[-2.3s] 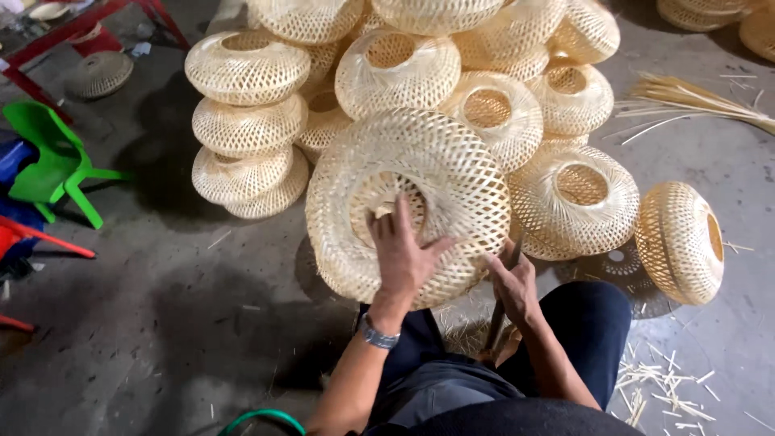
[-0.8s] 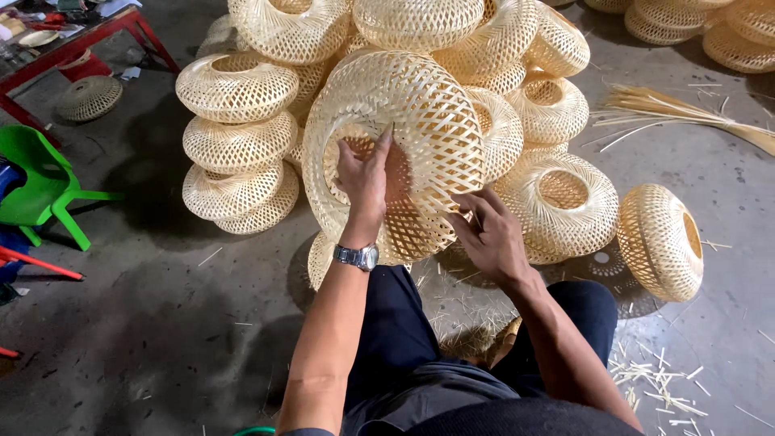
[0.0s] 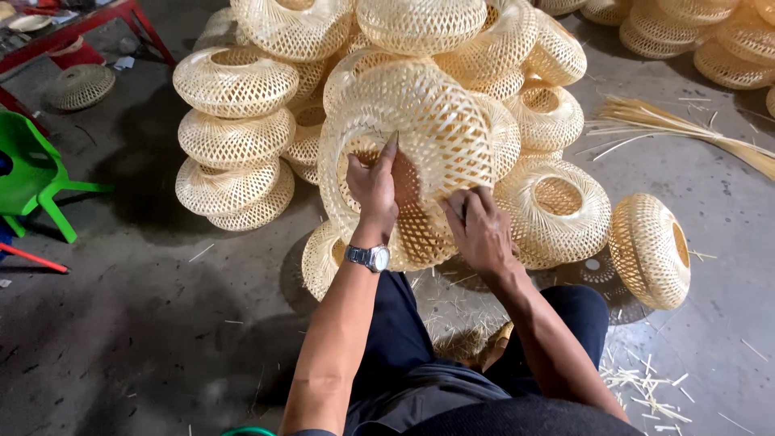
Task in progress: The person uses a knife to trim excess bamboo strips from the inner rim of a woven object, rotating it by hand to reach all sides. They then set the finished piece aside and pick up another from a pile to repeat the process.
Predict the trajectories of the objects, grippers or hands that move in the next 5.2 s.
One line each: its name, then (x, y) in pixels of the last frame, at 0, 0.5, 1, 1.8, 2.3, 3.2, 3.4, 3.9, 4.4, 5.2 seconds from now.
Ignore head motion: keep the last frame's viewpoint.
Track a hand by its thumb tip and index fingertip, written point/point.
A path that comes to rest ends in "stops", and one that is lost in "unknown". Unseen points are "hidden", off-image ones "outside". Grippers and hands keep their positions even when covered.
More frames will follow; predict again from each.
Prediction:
round woven bamboo lampshade: (406, 165) (403, 169) (399, 168) (407, 164) (414, 134) (411, 157) (412, 152) (407, 156) (405, 153) (423, 196)
long dark-handled knife: (466, 212) (478, 222) (492, 216) (502, 215) (521, 219) (516, 242) (514, 242) (522, 274) (512, 251) (515, 277)
left hand: (392, 139)/(377, 143) (392, 137)/(376, 138) (403, 134)/(349, 138) (418, 130)/(368, 127) (412, 123)/(361, 118) (431, 184)/(368, 152) (427, 192)/(367, 156) (414, 183)/(356, 156) (406, 187)/(350, 159) (402, 182)/(394, 166)
right hand: (443, 206)/(455, 205) (454, 209)/(455, 197) (462, 208)/(457, 202) (467, 204)/(466, 193) (501, 179)/(516, 160) (494, 196)/(504, 183) (490, 200)/(507, 186) (524, 204)/(501, 203) (486, 223)/(512, 176) (541, 206)/(533, 181)

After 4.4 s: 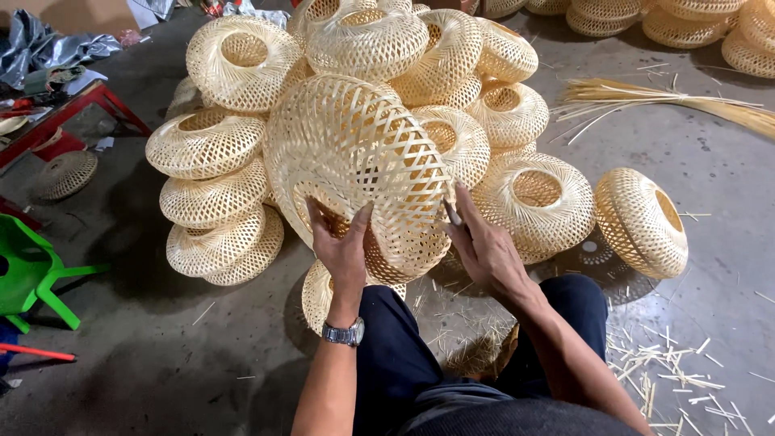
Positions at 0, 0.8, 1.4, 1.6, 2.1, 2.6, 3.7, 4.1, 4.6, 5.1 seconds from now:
round woven bamboo lampshade: (360, 179) (389, 215) (363, 182) (364, 187) (366, 193) (354, 188) (369, 203) (367, 202) (370, 197) (363, 165)
long dark-handled knife: (478, 252) (488, 276) (496, 292) (476, 269) (471, 273) (481, 222) (471, 225) (467, 226) (470, 223) (482, 244)
left hand: (367, 211)/(312, 195) (364, 207)/(357, 192) (352, 182)/(313, 177) (352, 182)/(327, 172) (361, 195)/(320, 179) (360, 206)/(303, 186) (358, 208)/(331, 181) (361, 209)/(333, 183) (363, 206)/(332, 177) (350, 197)/(297, 168)
right hand: (449, 230)/(463, 181) (499, 203)/(488, 181) (461, 226)/(460, 202) (450, 215)/(449, 203) (433, 235)/(437, 230) (457, 213)/(457, 199) (439, 222)/(446, 202) (441, 228)/(444, 208) (438, 230)/(446, 206) (451, 215)/(451, 193)

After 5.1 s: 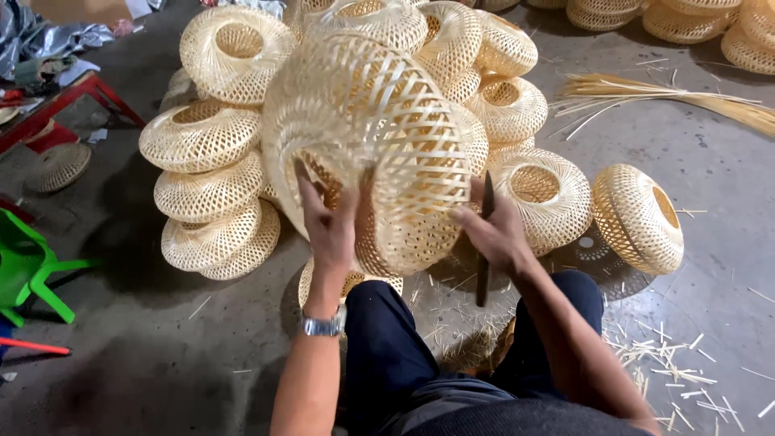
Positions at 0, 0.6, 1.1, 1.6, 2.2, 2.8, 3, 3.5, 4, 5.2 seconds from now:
round woven bamboo lampshade: (367, 155) (371, 166) (368, 165) (354, 161) (347, 160) (336, 153) (334, 153) (333, 156) (335, 161) (347, 168)
long dark-handled knife: (484, 239) (483, 242) (482, 246) (503, 282) (475, 253) (466, 253) (464, 251) (466, 251) (466, 256) (472, 258)
left hand: (353, 188)/(299, 156) (374, 183)/(320, 159) (383, 191)/(322, 162) (372, 177)/(304, 162) (376, 179)/(299, 166) (383, 184)/(295, 169) (383, 185)/(296, 170) (383, 188)/(296, 172) (384, 188)/(296, 174) (389, 185)/(312, 159)
right hand: (454, 208)/(455, 186) (459, 193)/(458, 212) (445, 210)/(452, 210) (479, 211)/(480, 194) (444, 225)/(469, 175) (436, 229)/(467, 176) (433, 229)/(461, 174) (437, 229)/(453, 181) (438, 230)/(442, 191) (438, 238)/(440, 187)

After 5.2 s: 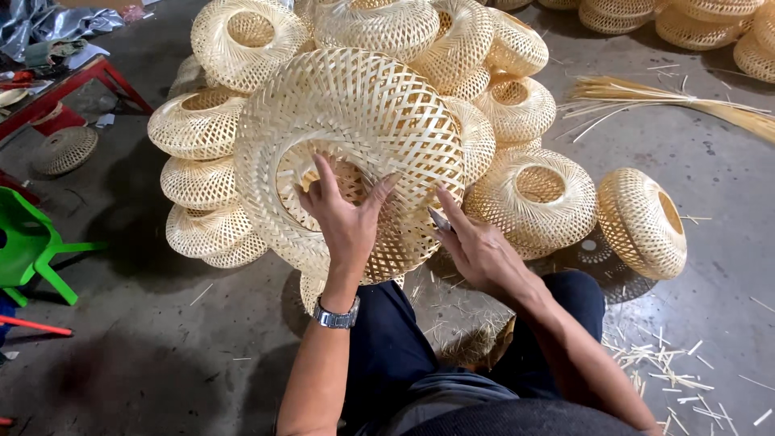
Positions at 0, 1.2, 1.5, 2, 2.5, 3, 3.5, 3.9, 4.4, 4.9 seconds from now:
round woven bamboo lampshade: (349, 165) (347, 164) (344, 159) (331, 156) (326, 126) (341, 130) (344, 132) (342, 130) (338, 130) (337, 135)
long dark-handled knife: (472, 257) (475, 280) (475, 279) (464, 284) (479, 279) (488, 284) (486, 278) (487, 275) (480, 270) (481, 267)
right hand: (439, 236)/(442, 185) (438, 240)/(458, 189) (439, 237)/(460, 186) (435, 225)/(452, 180) (448, 225)/(470, 175) (456, 232)/(480, 179) (456, 230)/(473, 178) (454, 237)/(474, 180) (443, 232)/(469, 174) (453, 229)/(470, 172)

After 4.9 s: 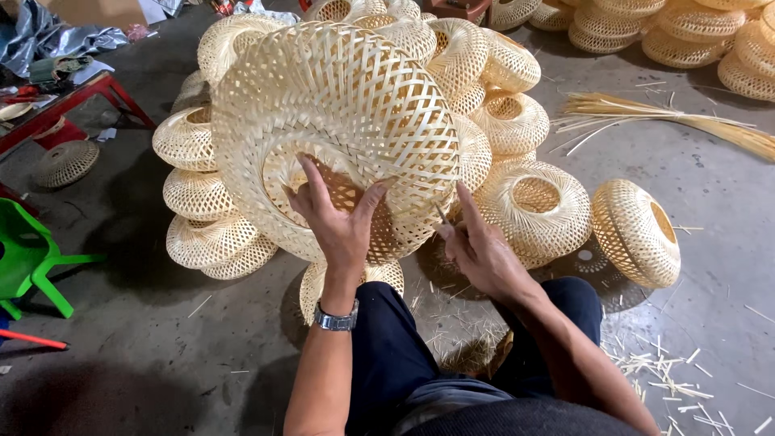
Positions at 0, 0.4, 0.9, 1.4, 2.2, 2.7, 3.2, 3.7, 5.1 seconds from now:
round woven bamboo lampshade: (335, 143) (336, 151) (343, 183) (356, 181) (381, 199) (377, 197) (386, 207) (391, 207) (347, 147)
long dark-handled knife: (477, 271) (484, 279) (482, 255) (540, 211) (517, 232) (533, 225) (521, 231) (526, 235) (482, 270)
left hand: (382, 191)/(301, 160) (385, 187)/(304, 157) (372, 187)/(319, 159) (396, 196)/(358, 154) (407, 211)/(385, 165) (411, 211)/(389, 163) (413, 218)/(401, 168) (416, 226)/(409, 177) (385, 187)/(322, 147)
right hand: (449, 234)/(465, 179) (446, 238)/(447, 234) (450, 245)/(446, 216) (462, 224)/(420, 205) (450, 239)/(412, 231) (454, 241)/(410, 233) (470, 242)/(420, 242) (467, 248)/(421, 245) (451, 239)/(458, 223)

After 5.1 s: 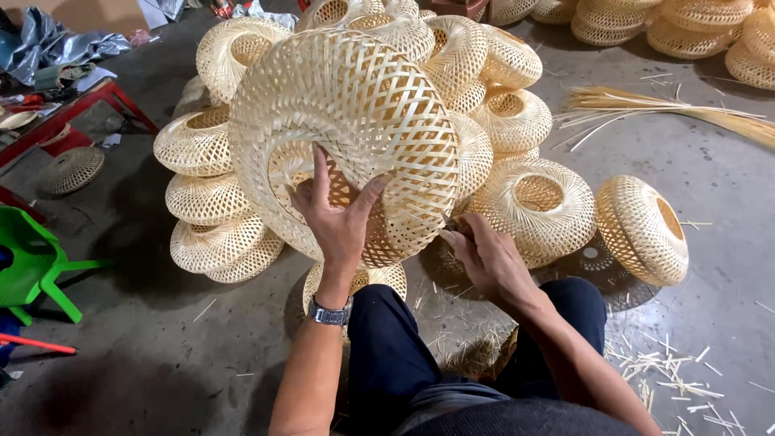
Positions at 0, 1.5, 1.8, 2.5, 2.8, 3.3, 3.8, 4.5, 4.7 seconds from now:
round woven bamboo lampshade: (344, 148) (304, 135) (299, 139) (335, 155) (343, 153) (328, 145) (316, 139) (318, 154) (322, 158)
long dark-handled knife: (482, 269) (463, 239) (506, 245) (478, 267) (472, 263) (470, 258) (465, 263) (459, 251) (477, 267)
left hand: (383, 187)/(319, 148) (403, 184)/(336, 157) (392, 174)/(324, 146) (352, 179)/(294, 157) (347, 185)/(301, 165) (353, 190)/(292, 169) (356, 194)/(286, 172) (349, 197)/(287, 181) (325, 188)/(274, 177)
right hand: (450, 238)/(458, 222) (434, 212)/(439, 176) (448, 211)/(435, 177) (442, 227)/(458, 184) (436, 229)/(453, 181) (435, 225)/(454, 179) (432, 231)/(453, 179) (425, 216)/(430, 180) (470, 195)/(466, 166)

